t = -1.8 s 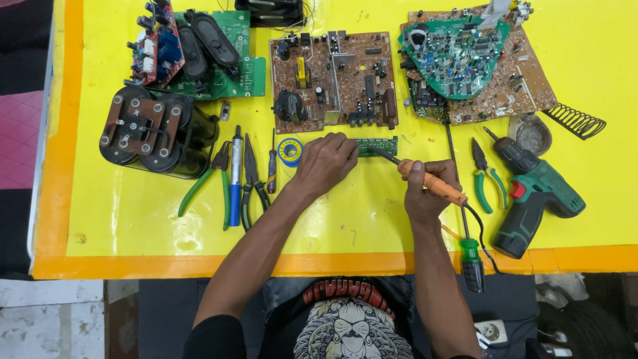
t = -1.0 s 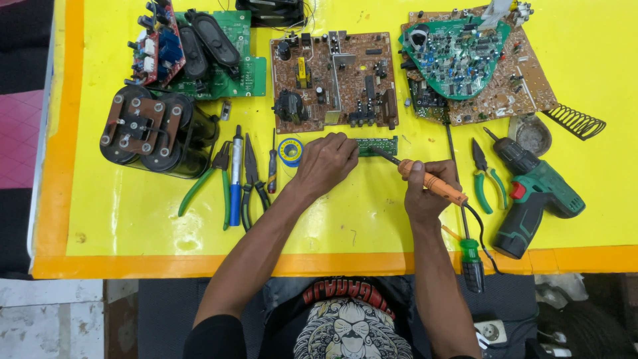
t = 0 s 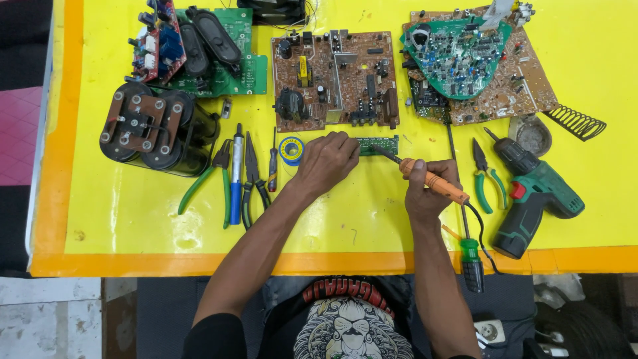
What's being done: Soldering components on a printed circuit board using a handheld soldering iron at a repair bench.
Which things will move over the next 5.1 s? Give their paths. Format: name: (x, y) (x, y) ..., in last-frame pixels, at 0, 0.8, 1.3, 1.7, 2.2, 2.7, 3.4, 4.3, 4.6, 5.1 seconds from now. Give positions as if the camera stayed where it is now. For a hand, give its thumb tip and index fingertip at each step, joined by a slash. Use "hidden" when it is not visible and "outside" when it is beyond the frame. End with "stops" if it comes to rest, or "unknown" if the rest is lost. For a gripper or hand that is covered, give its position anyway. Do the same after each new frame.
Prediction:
orange-handled soldering iron: (429, 178) (429, 178) (429, 177) (430, 177) (430, 178) (430, 178) (430, 178) (432, 177) (445, 177) (436, 176)
right hand: (423, 160)/(424, 171) (424, 158)/(424, 169) (425, 158)/(424, 169) (424, 159)/(424, 169) (424, 159)/(424, 169) (426, 159)/(425, 170) (425, 159)/(425, 169) (425, 158)/(426, 168) (443, 160)/(443, 170) (430, 158)/(430, 169)

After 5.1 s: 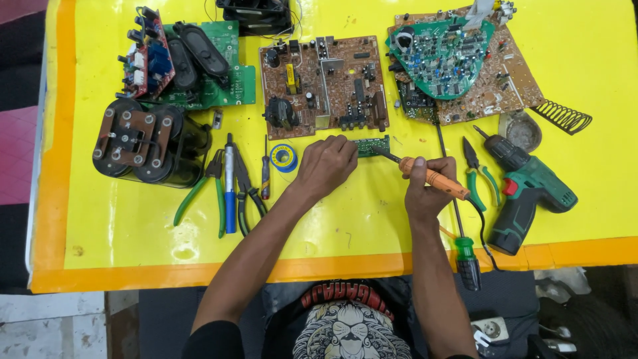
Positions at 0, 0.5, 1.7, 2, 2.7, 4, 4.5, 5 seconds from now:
orange-handled soldering iron: (428, 176) (428, 176) (428, 176) (429, 176) (429, 176) (428, 176) (436, 171) (414, 154)
right hand: (420, 158)/(422, 169) (424, 158)/(425, 170) (425, 159)/(425, 170) (424, 161)/(425, 170) (425, 159)/(426, 170) (422, 159)/(422, 170) (433, 159)/(435, 161) (403, 149)/(418, 123)

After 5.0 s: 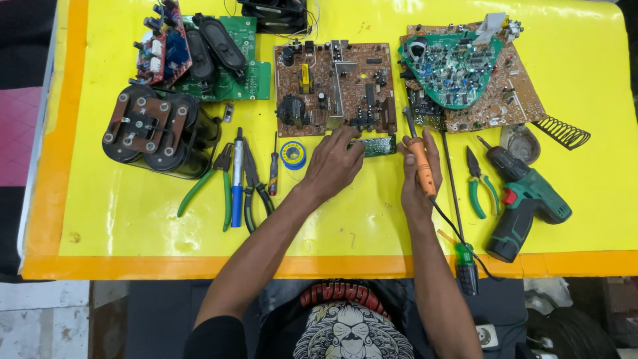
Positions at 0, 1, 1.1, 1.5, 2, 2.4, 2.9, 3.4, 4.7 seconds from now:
orange-handled soldering iron: (421, 160) (439, 184) (440, 185) (442, 192) (436, 183) (399, 179) (402, 183) (408, 175) (421, 196)
small narrow green circuit board: (378, 147) (376, 159) (377, 159) (377, 159) (379, 159) (378, 157) (377, 158) (378, 157) (371, 160)
left hand: (360, 151)/(359, 150) (365, 159)/(361, 159) (364, 159)/(359, 160) (363, 161)/(358, 163) (367, 161)/(363, 163) (373, 167)/(369, 166) (372, 169)/(369, 167) (371, 168)/(368, 170) (349, 166)/(345, 168)
right hand: (411, 154)/(427, 130) (432, 172)/(433, 174) (433, 172)/(434, 175) (437, 179)/(437, 183) (431, 180)/(435, 160) (377, 170)/(382, 162) (378, 169)/(388, 162) (384, 166)/(401, 154) (408, 181)/(399, 174)

